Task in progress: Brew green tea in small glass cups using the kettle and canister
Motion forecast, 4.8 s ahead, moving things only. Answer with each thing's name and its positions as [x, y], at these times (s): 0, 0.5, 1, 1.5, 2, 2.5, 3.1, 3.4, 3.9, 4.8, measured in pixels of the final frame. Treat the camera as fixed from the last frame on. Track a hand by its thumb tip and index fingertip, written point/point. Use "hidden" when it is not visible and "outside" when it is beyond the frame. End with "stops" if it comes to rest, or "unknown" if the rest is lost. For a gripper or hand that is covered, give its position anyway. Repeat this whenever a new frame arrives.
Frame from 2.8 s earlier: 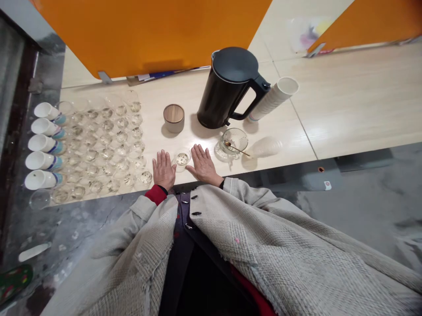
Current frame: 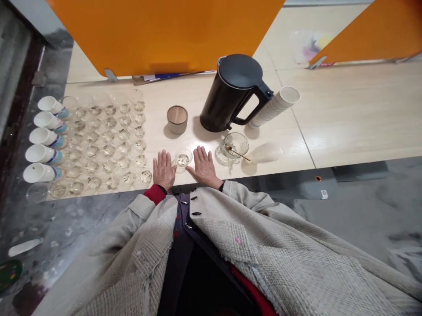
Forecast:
small clear cup: [183, 159] [183, 159] [183, 159] [183, 159] [183, 159] [183, 161] [163, 98] [157, 94] [154, 105] [150, 104]
right hand: [185, 166]/[194, 150] [186, 167]/[193, 150] [186, 167]/[193, 150] [186, 168]/[193, 150] [186, 169]/[193, 150] [179, 167]/[182, 148] [157, 104]/[163, 74] [154, 101]/[157, 80] [155, 112]/[155, 96] [155, 113]/[151, 89]

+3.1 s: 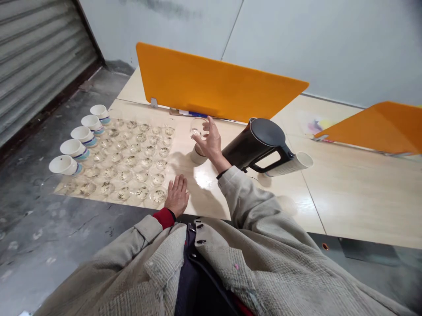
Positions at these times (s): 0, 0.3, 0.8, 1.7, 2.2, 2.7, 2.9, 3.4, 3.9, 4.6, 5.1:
small clear cup: [199, 130] [191, 125] [184, 132] [181, 130] [185, 129] stops
small clear cup: hidden hidden hidden hidden hidden hidden hidden hidden [286, 203] [207, 180] [199, 177]
right hand: [193, 133]/[206, 113] [188, 129]/[194, 114] [183, 138]/[187, 125] [184, 139]/[186, 119] unknown

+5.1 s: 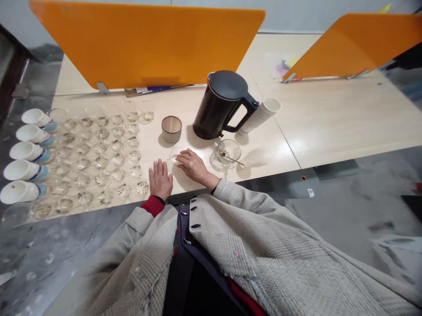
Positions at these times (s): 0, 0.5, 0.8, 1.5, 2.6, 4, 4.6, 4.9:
round tea canister: [171, 133] [171, 133] [169, 133] [194, 156] [177, 176] [183, 176] stops
round wooden canister lid: [171, 125] [171, 125] [169, 125] [199, 151] [177, 173] [203, 172] stops
left hand: [170, 174]/[165, 162] [170, 175]/[165, 162] [170, 175]/[165, 163] [171, 175]/[166, 163] [171, 181]/[172, 169] stops
right hand: [177, 164]/[175, 161] [180, 139]/[182, 128] [167, 133]/[170, 114] [190, 159]/[194, 135] [170, 183]/[172, 165] [202, 178]/[206, 168] [236, 162]/[236, 160] [241, 160]/[238, 161]

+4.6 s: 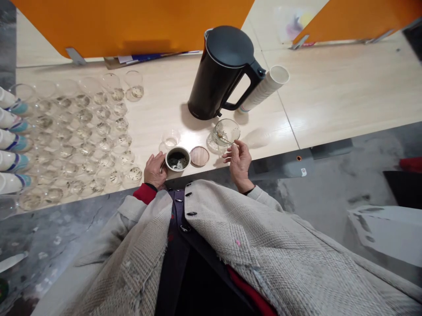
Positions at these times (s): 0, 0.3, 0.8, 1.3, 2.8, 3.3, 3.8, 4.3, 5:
small gold spoon: [228, 140] [227, 139] [186, 160] [183, 159] [175, 138] [172, 135] [220, 118] [231, 135] [233, 128]
right hand: [233, 144]/[233, 142] [239, 142]/[235, 143] [206, 160]/[198, 163] [190, 167]/[185, 171] [188, 143]/[181, 145] [188, 145]/[180, 145] [243, 131]/[233, 130] [242, 132]/[235, 136] [244, 129]/[239, 131]

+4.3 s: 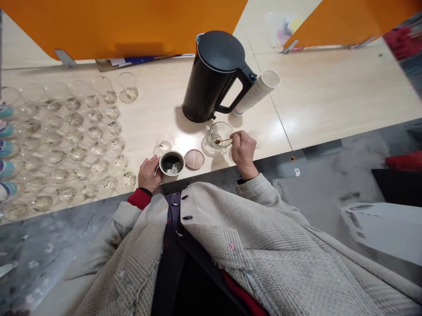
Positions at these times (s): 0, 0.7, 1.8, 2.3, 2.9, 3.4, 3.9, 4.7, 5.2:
right hand: [236, 135]/[229, 139] [238, 132]/[233, 135] [238, 140]/[235, 140] [232, 144]/[225, 140] [230, 146]/[222, 139] [229, 148]/[223, 143] [236, 143]/[234, 141] [234, 147]/[237, 146] [219, 166]/[224, 163]

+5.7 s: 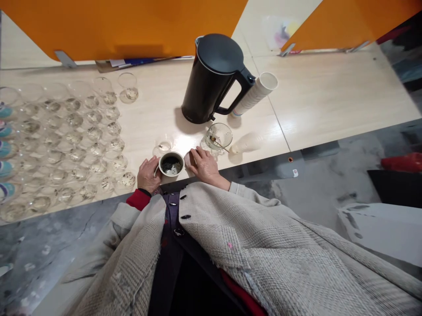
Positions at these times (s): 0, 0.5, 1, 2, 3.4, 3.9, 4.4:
round tea canister: [171, 165] [173, 166] [168, 169] [173, 123] [153, 117] stops
round wooden canister lid: [192, 160] [195, 155] [169, 165] [178, 117] [152, 108] stops
left hand: [161, 168]/[162, 159] [160, 169]/[162, 159] [161, 170]/[162, 159] [159, 171]/[162, 160] [158, 170]/[162, 159] [161, 159]/[161, 149] [162, 156]/[165, 160]
right hand: [190, 165]/[190, 150] [188, 164]/[192, 142] [167, 175]/[163, 156] [174, 133]/[173, 98] [245, 90]/[263, 68] [241, 83]/[237, 84] [245, 73]/[239, 85]

